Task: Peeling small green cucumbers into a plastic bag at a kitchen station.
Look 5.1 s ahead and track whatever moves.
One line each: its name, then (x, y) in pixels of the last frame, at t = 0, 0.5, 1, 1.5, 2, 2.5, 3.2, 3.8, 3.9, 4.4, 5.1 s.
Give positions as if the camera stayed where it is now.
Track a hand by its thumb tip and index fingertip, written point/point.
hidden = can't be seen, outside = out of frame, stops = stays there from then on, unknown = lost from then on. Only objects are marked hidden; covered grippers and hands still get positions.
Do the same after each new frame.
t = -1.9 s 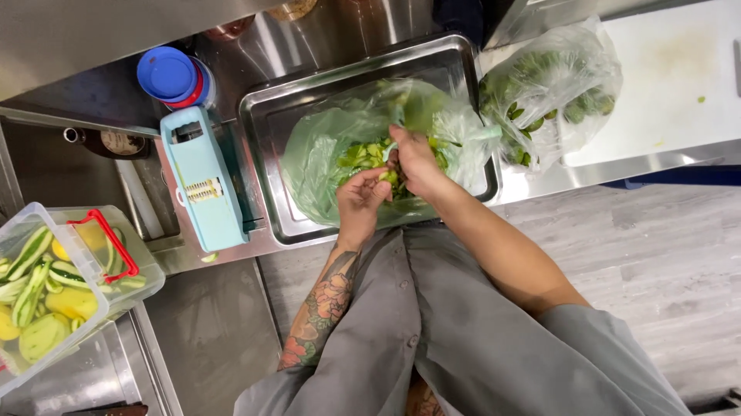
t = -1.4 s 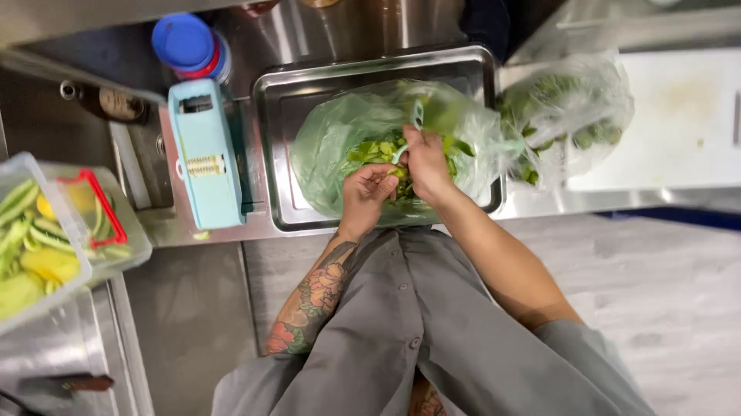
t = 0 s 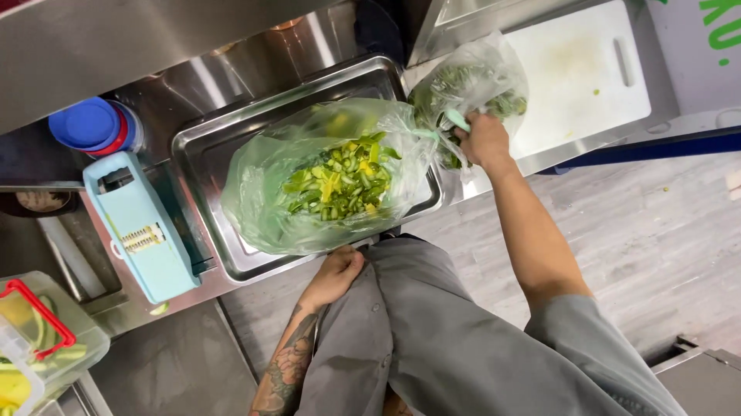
mint green vegetable peeler: (459, 120) (448, 126) (378, 207) (379, 151) (363, 147) (363, 135) (360, 136) (370, 123) (376, 117) (369, 136) (367, 127)
small green cucumber: hidden hidden (364, 197) (341, 190) (345, 190) (353, 189) (344, 183) (351, 180) (344, 179) (348, 181) (356, 184)
left hand: (360, 258)/(362, 263) (383, 217)/(380, 215) (355, 196)/(373, 186) (340, 201)/(334, 180) (351, 200)/(337, 181) (357, 200)/(347, 177) (350, 191)/(337, 171) (352, 191)/(350, 169) (346, 190)/(337, 165) (355, 188)/(342, 172) (355, 195)/(352, 175)
right hand: (458, 131)/(466, 124) (446, 136)/(449, 124) (381, 207)/(362, 188) (374, 157)/(370, 151) (350, 157)/(348, 163) (361, 141)/(360, 158) (356, 141)/(350, 156) (365, 123)/(363, 142) (369, 122)/(366, 138) (362, 139)/(357, 157) (361, 131)/(359, 148)

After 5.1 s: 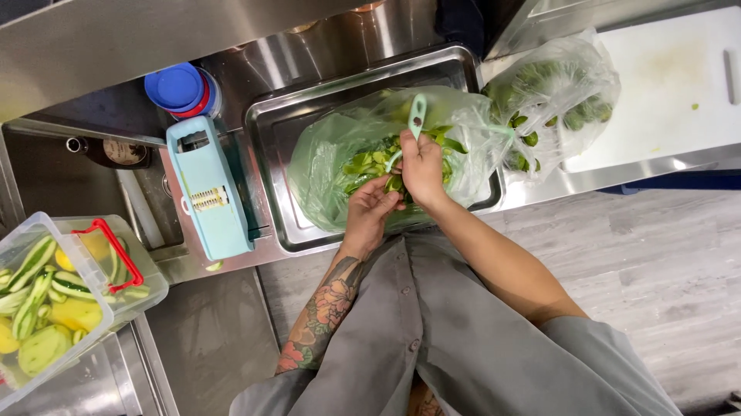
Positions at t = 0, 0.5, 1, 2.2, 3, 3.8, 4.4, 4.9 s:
mint green vegetable peeler: (412, 128) (418, 138) (421, 139) (403, 123) (419, 121) (409, 127) (424, 119) (412, 128)
small green cucumber: (394, 184) (386, 176) (390, 177) (390, 179) (390, 166) (389, 166) (381, 172) (388, 180)
left hand: (391, 194)/(390, 175) (386, 185)/(384, 170) (390, 182)/(385, 175) (378, 175)/(394, 172) (385, 169)/(392, 159) (387, 170)/(393, 161) (380, 177)/(379, 162) (387, 183)/(381, 167)
right hand: (407, 131)/(402, 149) (417, 136)/(401, 152) (412, 142)/(402, 157) (407, 123)/(403, 140) (412, 125)/(404, 140) (411, 121)/(404, 136) (420, 123)/(408, 137) (406, 138)/(398, 151)

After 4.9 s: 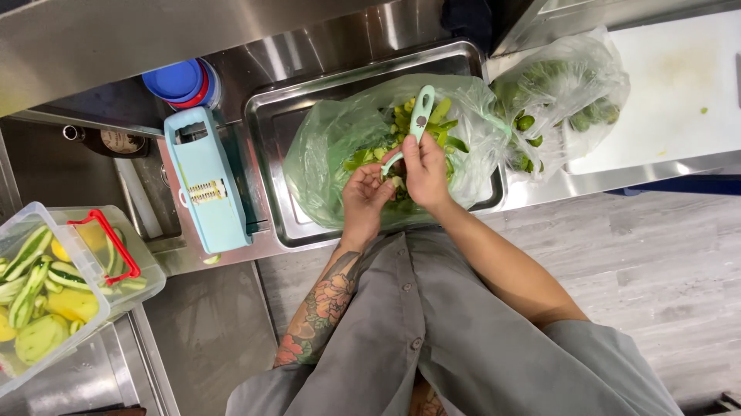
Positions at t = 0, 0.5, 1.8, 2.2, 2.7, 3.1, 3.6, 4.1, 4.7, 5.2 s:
mint green vegetable peeler: (416, 126) (419, 122) (422, 124) (410, 121) (410, 124) (416, 124) (425, 166) (438, 139) (512, 99) (520, 70)
small green cucumber: (390, 178) (390, 176) (382, 166) (391, 173) (386, 176) (386, 174) (309, 202) hidden hidden hidden
clear plastic bag of small cucumbers: (559, 101) (559, 101) (559, 101) (559, 101) (559, 101) (559, 101) (559, 101) (559, 101) (559, 101) (525, 88)
left hand: (389, 181)/(383, 164) (396, 183)/(393, 165) (383, 173)/(387, 163) (381, 175)/(393, 166) (393, 181)/(388, 169) (374, 170)/(384, 160) (300, 210)/(309, 199) (98, 278)/(77, 281) (382, 207)/(380, 194) (390, 201)/(388, 191)
right hand: (409, 136)/(401, 149) (418, 122)/(413, 143) (420, 125)/(408, 144) (413, 121)/(402, 139) (401, 132)/(401, 146) (414, 130)/(404, 148) (410, 160)/(408, 151) (416, 144)/(419, 137) (511, 110)/(515, 101) (518, 80)/(531, 57)

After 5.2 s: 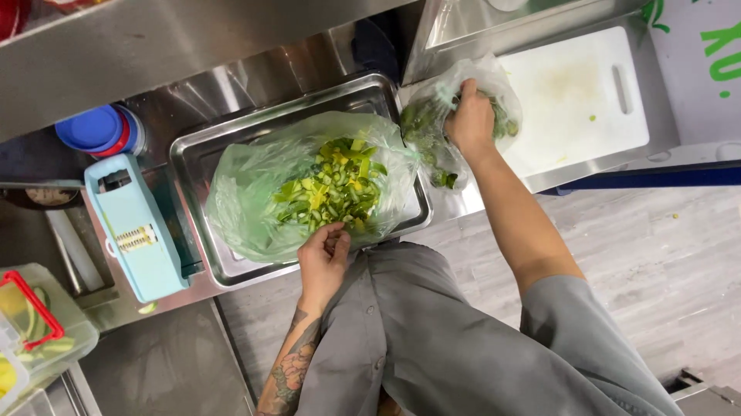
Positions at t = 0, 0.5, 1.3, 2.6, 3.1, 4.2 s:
mint green vegetable peeler: (456, 102) (484, 127) (480, 118) (370, 163) (378, 152) (363, 151)
small green cucumber: hidden hidden (472, 127) (350, 208) stops
clear plastic bag of small cucumbers: (461, 119) (471, 118) (473, 113) (493, 108) stops
left hand: (345, 237)/(342, 227) (346, 235)/(344, 224) (353, 234)/(350, 222) (359, 219)/(344, 192) (361, 216)/(350, 190) (356, 222)/(348, 193)
right hand: (457, 111)/(464, 90) (477, 136)/(492, 130) (472, 130)/(484, 119) (358, 174)/(358, 179) (371, 155)/(367, 168) (363, 153)/(360, 170)

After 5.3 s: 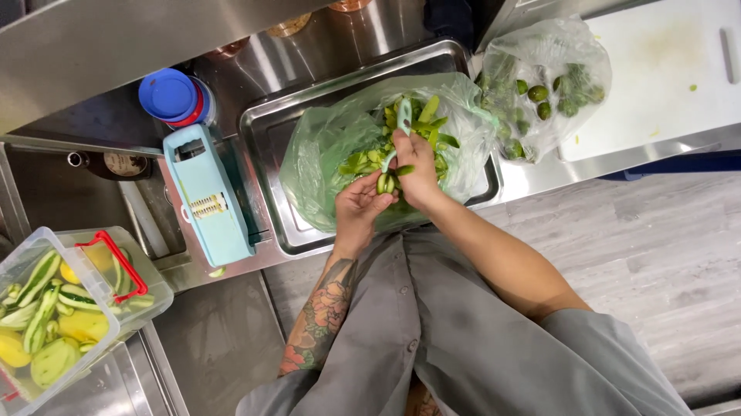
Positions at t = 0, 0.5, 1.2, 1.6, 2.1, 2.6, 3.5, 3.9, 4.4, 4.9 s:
mint green vegetable peeler: (402, 129) (409, 132) (394, 147) (409, 131) (402, 132) (392, 142) (409, 128) (405, 132) (400, 129) (402, 155)
small green cucumber: (386, 184) (377, 177) (388, 182) (376, 175) (386, 184) (388, 181) (385, 181) (382, 180) (377, 179) (324, 211)
left hand: (390, 196)/(385, 171) (383, 189)/(374, 167) (387, 197)/(388, 171) (382, 186)/(374, 163) (390, 198)/(383, 168) (387, 191)/(387, 172) (387, 187)/(384, 174) (381, 180)/(384, 174) (378, 184)/(377, 176) (329, 217)/(320, 205)
right hand: (401, 129)/(396, 148) (407, 134)/(400, 147) (390, 135)/(391, 145) (404, 135)/(396, 147) (397, 132)/(392, 144) (396, 138)/(392, 150) (406, 129)/(399, 144) (401, 134)/(397, 150) (401, 130)/(392, 146) (395, 162)/(394, 151)

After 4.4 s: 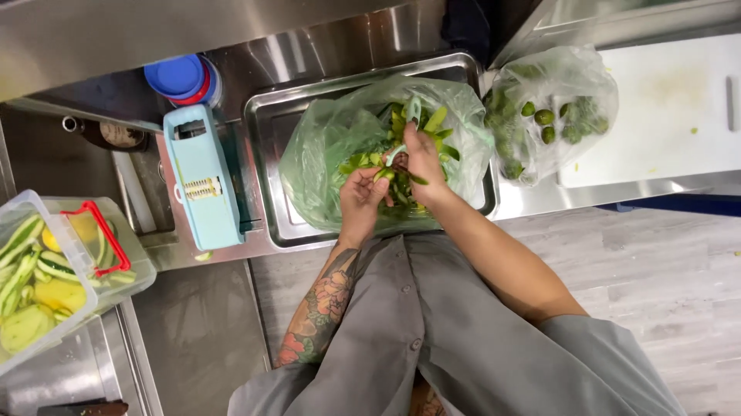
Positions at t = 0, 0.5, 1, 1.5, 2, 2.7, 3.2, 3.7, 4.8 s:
mint green vegetable peeler: (410, 125) (410, 152) (566, 120) (526, 111) (519, 126) (397, 161) (421, 154) (423, 142) (415, 134)
small green cucumber: (383, 174) (329, 203) hidden hidden hidden hidden hidden hidden hidden
small green cucumber: hidden hidden hidden hidden hidden (375, 198) (387, 185) (392, 182) (383, 177)
left hand: (384, 179)/(383, 171) (334, 210)/(325, 198) (52, 340)/(44, 331) (329, 228)/(324, 219) (387, 228)/(386, 215) (383, 208)/(374, 186) (394, 196)/(382, 176) (399, 193)/(388, 172) (386, 188)/(378, 166)
right hand: (410, 126)/(401, 141) (403, 158)/(402, 146) (537, 118)/(552, 110) (525, 127)/(526, 118) (512, 141)/(530, 130) (394, 162)/(388, 154) (416, 155)/(407, 158) (419, 145)/(410, 155) (407, 137)/(403, 146)

